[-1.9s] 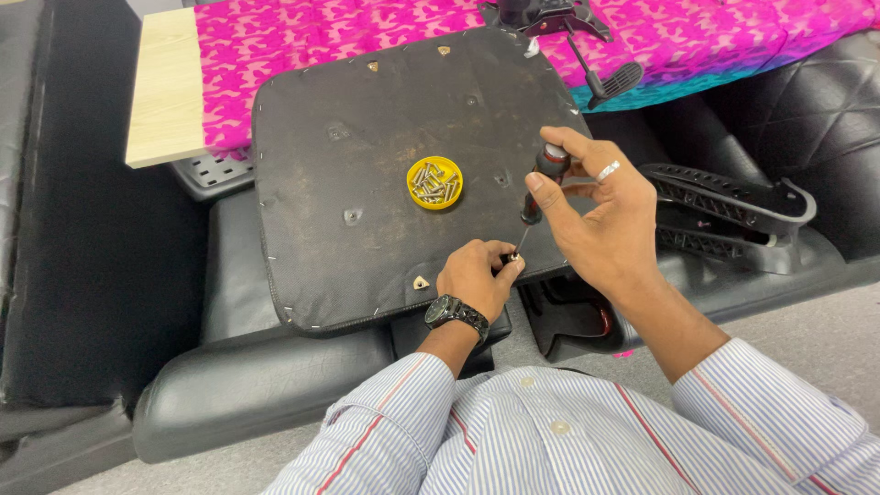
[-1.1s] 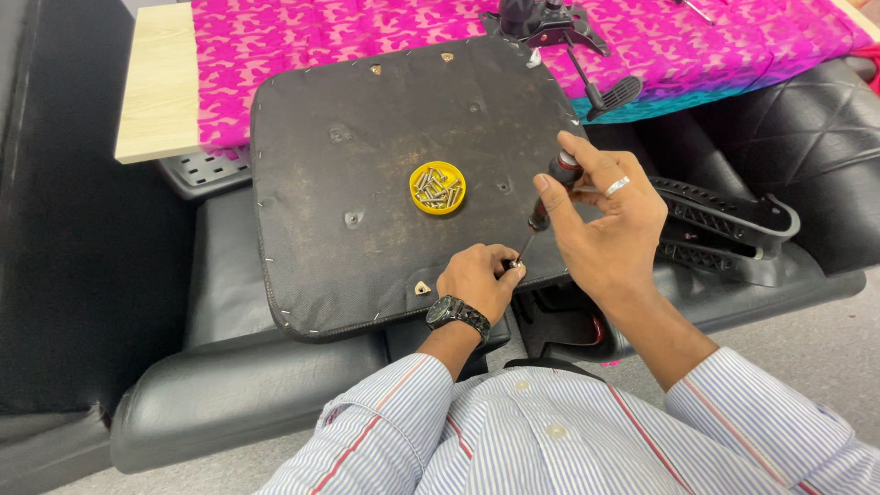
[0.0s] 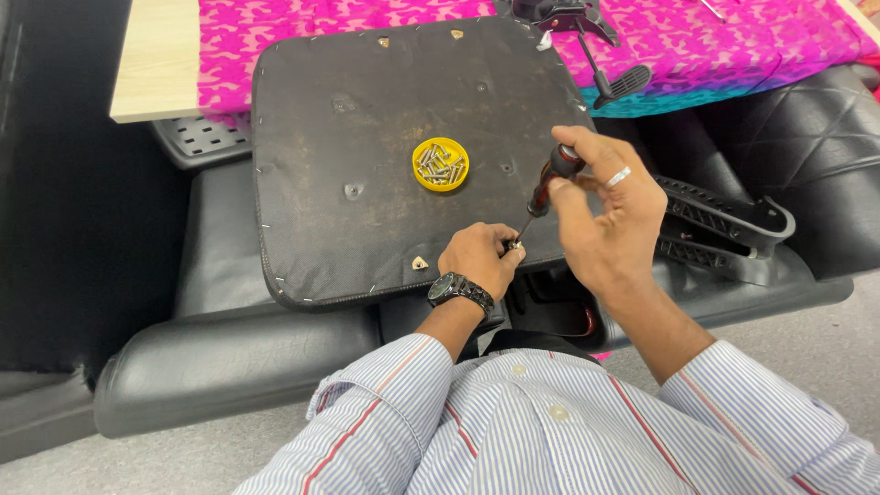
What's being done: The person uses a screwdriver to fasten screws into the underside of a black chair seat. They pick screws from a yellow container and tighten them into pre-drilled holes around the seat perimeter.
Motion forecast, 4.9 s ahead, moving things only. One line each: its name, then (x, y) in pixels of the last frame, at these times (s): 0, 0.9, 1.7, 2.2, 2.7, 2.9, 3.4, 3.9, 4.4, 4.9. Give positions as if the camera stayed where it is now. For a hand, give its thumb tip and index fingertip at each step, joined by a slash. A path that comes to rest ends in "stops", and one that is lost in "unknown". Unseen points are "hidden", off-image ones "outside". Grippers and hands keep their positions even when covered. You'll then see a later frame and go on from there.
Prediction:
black and red screwdriver: (547, 186) (560, 187) (580, 183) (596, 190) (591, 190) (591, 196) (590, 191) (572, 174) (562, 177) (552, 178)
small metal screw: (514, 243) (525, 245) (538, 246) (544, 252) (539, 254) (541, 255) (544, 254) (524, 243) (519, 246) (513, 247)
right hand: (554, 176)/(557, 133) (542, 180)/(566, 132) (573, 173)/(586, 123) (595, 180)/(598, 123) (588, 180)/(586, 124) (574, 188)/(582, 139) (575, 187)/(585, 130) (566, 164)/(581, 101) (560, 167)/(571, 111) (550, 168)/(564, 111)

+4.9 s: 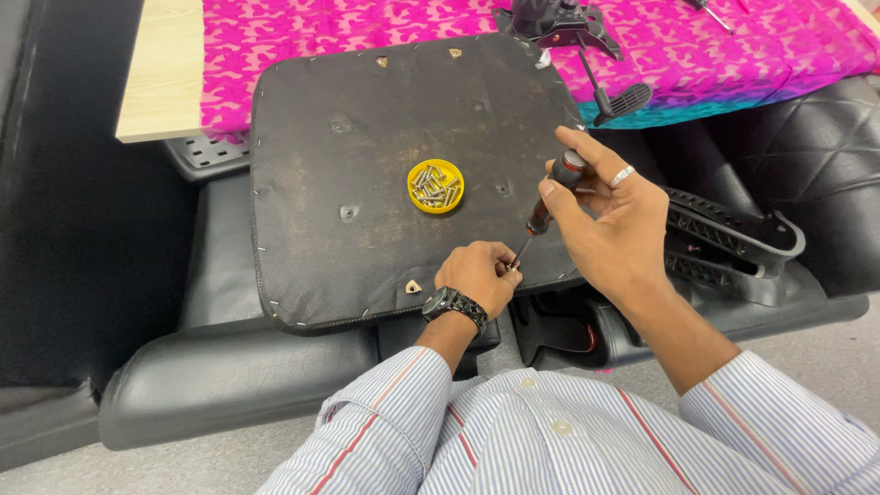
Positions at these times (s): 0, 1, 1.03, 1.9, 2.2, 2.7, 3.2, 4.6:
black and red screwdriver: (549, 201) (543, 204) (541, 204) (538, 203) (548, 207) (552, 212) (569, 209) (619, 209)
left hand: (515, 276)/(512, 265) (510, 271)/(511, 261) (510, 272)/(511, 262) (515, 278)/(510, 267) (514, 275)/(512, 264) (518, 273)/(510, 262) (520, 271)/(509, 263) (562, 239)/(567, 248)
right hand: (546, 191)/(560, 134) (546, 195)/(559, 145) (539, 195)/(555, 146) (531, 190)/(549, 141) (539, 198)/(561, 153) (542, 201)/(563, 153) (562, 197)/(597, 137) (650, 163)/(641, 143)

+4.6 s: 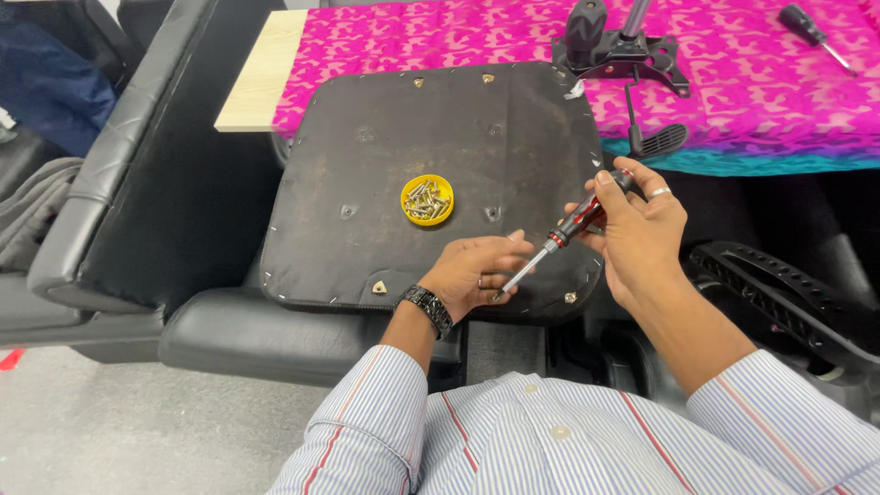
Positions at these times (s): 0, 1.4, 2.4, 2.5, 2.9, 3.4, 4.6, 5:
black and red screwdriver: (577, 220) (576, 207) (550, 199) (552, 198) (548, 198) (549, 206) (558, 208) (567, 214)
small metal screw: (571, 297) (547, 265) (535, 256) (535, 256) (534, 255) (535, 256) (516, 249) (518, 247)
left hand: (516, 239)/(528, 251) (552, 275)/(553, 263) (542, 273)/(545, 261) (542, 273)/(545, 261) (541, 270)/(547, 260) (538, 272)/(544, 264) (534, 283)/(542, 250) (520, 298)/(543, 255)
right hand: (603, 177)/(615, 161) (558, 209)/(601, 143) (548, 188)/(577, 151) (554, 186)/(580, 149) (547, 190)/(570, 160) (558, 202)/(580, 167) (559, 206)/(597, 160) (569, 210)/(612, 171)

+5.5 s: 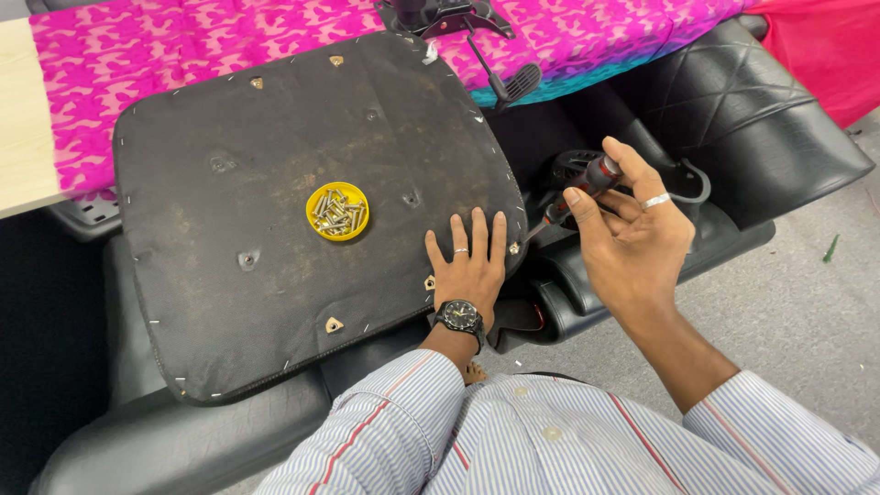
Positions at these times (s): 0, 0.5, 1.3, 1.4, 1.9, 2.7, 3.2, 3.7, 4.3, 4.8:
black and red screwdriver: (571, 198) (566, 200) (563, 203) (562, 203) (564, 198) (544, 197) (567, 198) (548, 211) (545, 204) (540, 214)
small metal screw: (514, 247) (518, 247) (522, 250) (522, 249) (521, 248) (513, 250) (506, 245) (501, 240) (497, 243) (492, 243)
left hand: (471, 292)/(498, 216) (475, 284)/(495, 214) (482, 279)/(493, 215) (481, 279)/(493, 215) (484, 280)/(493, 216) (486, 275)/(497, 209) (527, 261)/(521, 254) (478, 240)/(486, 252) (478, 235)/(496, 246) (477, 238)/(496, 244)
right hand: (574, 195)/(608, 141) (565, 197)/(595, 146) (550, 201)/(582, 153) (553, 199)/(580, 153) (559, 196)/(576, 146) (538, 195)/(545, 142) (564, 211)/(588, 177) (544, 225)/(566, 204) (545, 227)/(563, 202) (556, 230)/(539, 204)

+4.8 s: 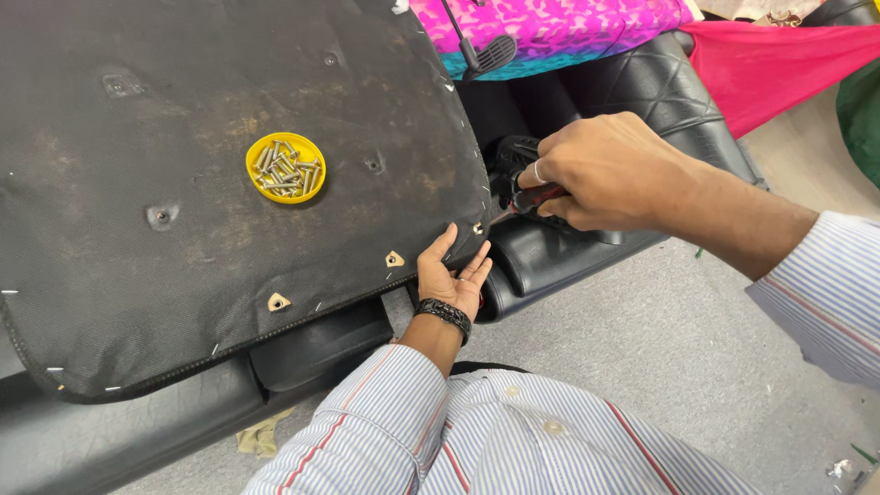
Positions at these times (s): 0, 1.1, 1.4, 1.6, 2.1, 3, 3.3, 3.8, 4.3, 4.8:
black and red screwdriver: (532, 198) (536, 168) (540, 169) (546, 167) (536, 173) (565, 182) (585, 180) (586, 195) (582, 190) (588, 182)
small metal screw: (478, 228) (484, 216) (488, 215) (491, 216) (493, 223) (509, 243) (521, 246) (521, 251) (520, 255) (526, 246)
left hand: (451, 225)/(465, 234) (456, 222)/(467, 233) (458, 220)/(465, 237) (457, 222)/(462, 232) (501, 260)/(503, 265) (493, 258)/(481, 241) (499, 258)/(485, 243) (490, 260)/(471, 246) (492, 264)/(472, 250) (502, 254)/(484, 243)
right hand: (550, 215)/(530, 188) (546, 160)/(574, 112) (539, 156)/(570, 107) (550, 160)/(578, 106) (531, 155)/(556, 109) (552, 175)/(572, 118) (574, 173)/(595, 114) (570, 184)/(597, 119) (577, 180)/(587, 113) (580, 176)/(597, 118)

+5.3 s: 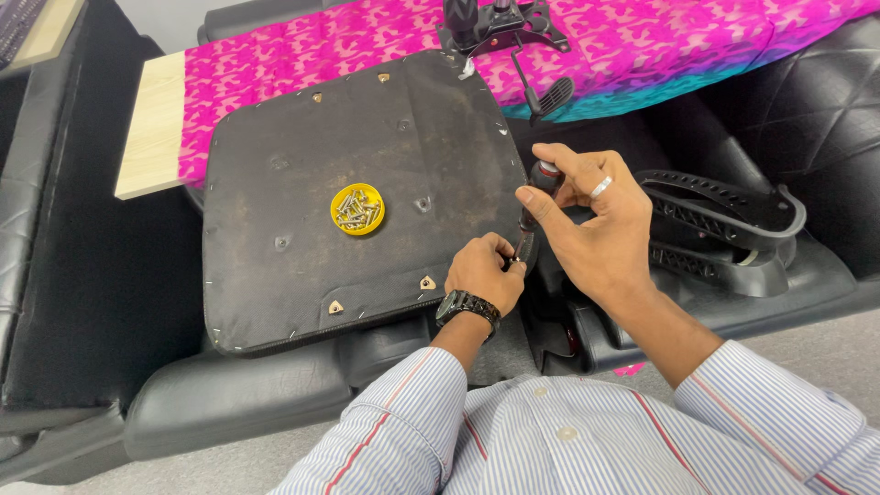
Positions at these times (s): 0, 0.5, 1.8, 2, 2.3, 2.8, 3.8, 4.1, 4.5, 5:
black and red screwdriver: (535, 206) (533, 192) (535, 198) (534, 191) (514, 186) (501, 186) (480, 195) (483, 194) (489, 188) (490, 183)
small metal screw: (514, 258) (515, 262) (513, 260) (512, 259) (500, 258) (486, 252) hidden hidden (473, 247) (471, 246)
left hand: (522, 268)/(509, 258) (518, 271)/(508, 259) (518, 271)/(507, 258) (517, 270)/(506, 259) (511, 267)/(499, 258) (503, 262)/(488, 248) (492, 260)/(491, 246) (498, 257)/(488, 246) (495, 260)/(490, 246) (488, 263)/(490, 249)
right hand: (524, 193)/(538, 142) (535, 180)/(537, 130) (520, 184)/(532, 141) (529, 175)/(542, 123) (512, 174)/(523, 121) (501, 174)/(515, 122) (480, 191)/(508, 145) (485, 185)/(515, 137) (492, 181)/(516, 128) (487, 173)/(507, 127)

